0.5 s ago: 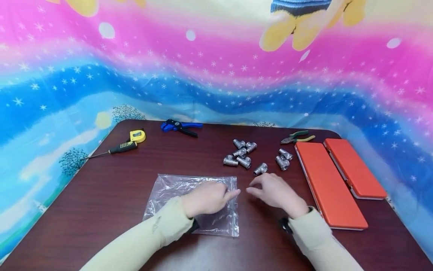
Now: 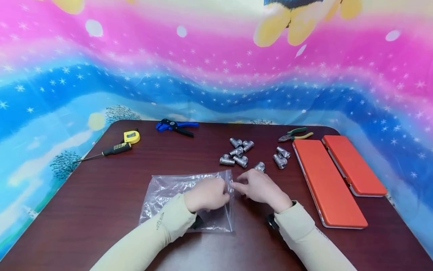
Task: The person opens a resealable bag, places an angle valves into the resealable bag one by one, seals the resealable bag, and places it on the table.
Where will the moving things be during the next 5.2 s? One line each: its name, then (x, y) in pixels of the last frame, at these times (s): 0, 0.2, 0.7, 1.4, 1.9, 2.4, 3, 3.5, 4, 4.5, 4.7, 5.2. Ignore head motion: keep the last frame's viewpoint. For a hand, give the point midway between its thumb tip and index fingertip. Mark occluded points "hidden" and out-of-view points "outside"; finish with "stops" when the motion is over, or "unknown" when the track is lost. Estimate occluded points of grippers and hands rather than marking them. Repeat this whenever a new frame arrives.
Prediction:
clear resealable bag: (186, 203) (193, 192) (203, 188) (211, 175) (206, 184) (214, 187) (207, 193) (206, 191) (202, 191) (197, 188) (198, 191) (207, 193)
left hand: (223, 197) (221, 185) (224, 184) (195, 167) (215, 178) (208, 168) (200, 170) (194, 173) (191, 171) (200, 173) (197, 180) (211, 191)
right hand: (229, 186) (221, 176) (221, 184) (226, 170) (216, 180) (223, 176) (214, 191) (220, 185) (221, 190) (218, 193) (218, 194) (228, 194)

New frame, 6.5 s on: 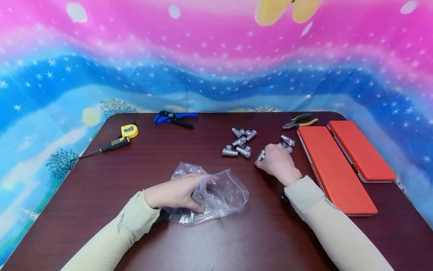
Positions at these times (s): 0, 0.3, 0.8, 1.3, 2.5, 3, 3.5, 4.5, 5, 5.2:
clear resealable bag: (208, 196) (207, 193) (204, 195) (200, 194) (206, 194) stops
metal angle valve: (261, 157) (253, 162) (222, 188) (214, 193) (204, 206) stops
metal angle valve: (229, 151) (229, 151) (229, 151) (229, 151) (229, 153) (229, 153) (237, 152) (222, 195) (218, 196) (215, 195)
left hand: (208, 194) (206, 193) (206, 194) (205, 194) (201, 195) stops
right hand: (258, 162) (249, 164) (220, 189) (212, 189) (228, 150) (224, 151) (230, 154) (221, 194) (217, 191) (236, 164)

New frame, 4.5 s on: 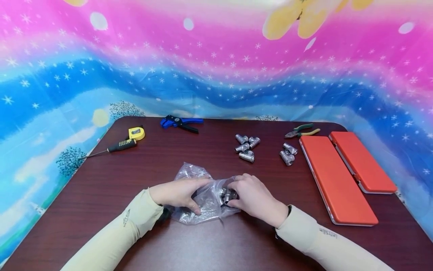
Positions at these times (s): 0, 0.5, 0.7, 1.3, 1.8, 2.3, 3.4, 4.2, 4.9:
metal angle valve: (247, 157) (247, 157) (247, 157) (246, 158) (248, 163) (234, 194) (228, 198) stops
metal angle valve: (287, 157) (287, 157) (287, 157) (287, 157) (287, 157) (287, 157) hidden (287, 164) (261, 177)
right hand: (224, 196) (221, 193) (240, 168) (242, 159) (243, 164) (230, 197) (266, 159) (279, 166) (255, 179)

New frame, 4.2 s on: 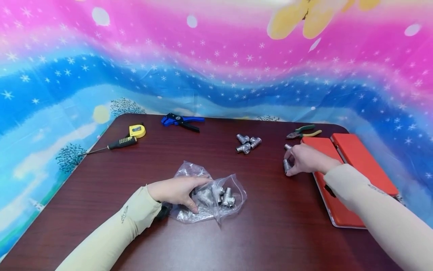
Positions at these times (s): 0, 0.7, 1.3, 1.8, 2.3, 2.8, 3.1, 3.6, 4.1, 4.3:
metal angle valve: (288, 165) (263, 178) (225, 192) (220, 196) stops
metal angle valve: (288, 148) (288, 148) (288, 148) (288, 148) (288, 148) (288, 148) (291, 151) (289, 153) (276, 154) (268, 166)
right hand: (281, 167) (257, 179) (218, 192) (232, 184) (282, 150) (287, 148) (287, 148) (284, 152) (272, 155) (264, 166)

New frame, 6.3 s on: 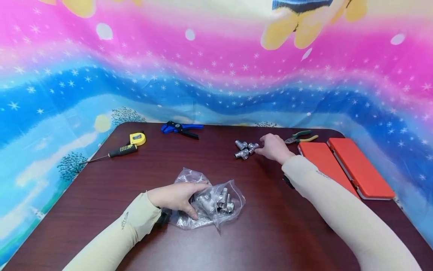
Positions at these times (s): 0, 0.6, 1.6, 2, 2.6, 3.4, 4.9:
metal angle valve: (254, 148) (253, 147) (252, 187) (231, 200) (222, 199) stops
metal angle valve: (242, 154) (242, 154) (242, 154) (242, 154) (242, 154) (242, 154) (254, 177)
right hand: (254, 145) (249, 152) (250, 189) (231, 200) (222, 199) (230, 184) (248, 180)

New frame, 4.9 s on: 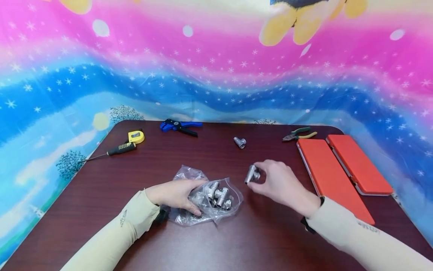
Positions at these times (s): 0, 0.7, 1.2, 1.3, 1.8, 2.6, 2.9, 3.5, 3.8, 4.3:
metal angle valve: (252, 175) (228, 199) (222, 197) (221, 197) (216, 197) stops
metal angle valve: (239, 142) (239, 142) (239, 142) (239, 142) (239, 142) (239, 142) (239, 142) (238, 144) (239, 147) (244, 190)
right hand: (247, 177) (224, 204) (218, 202) (216, 202) (212, 202) (235, 164) (240, 142) (234, 144) (235, 148) (240, 191)

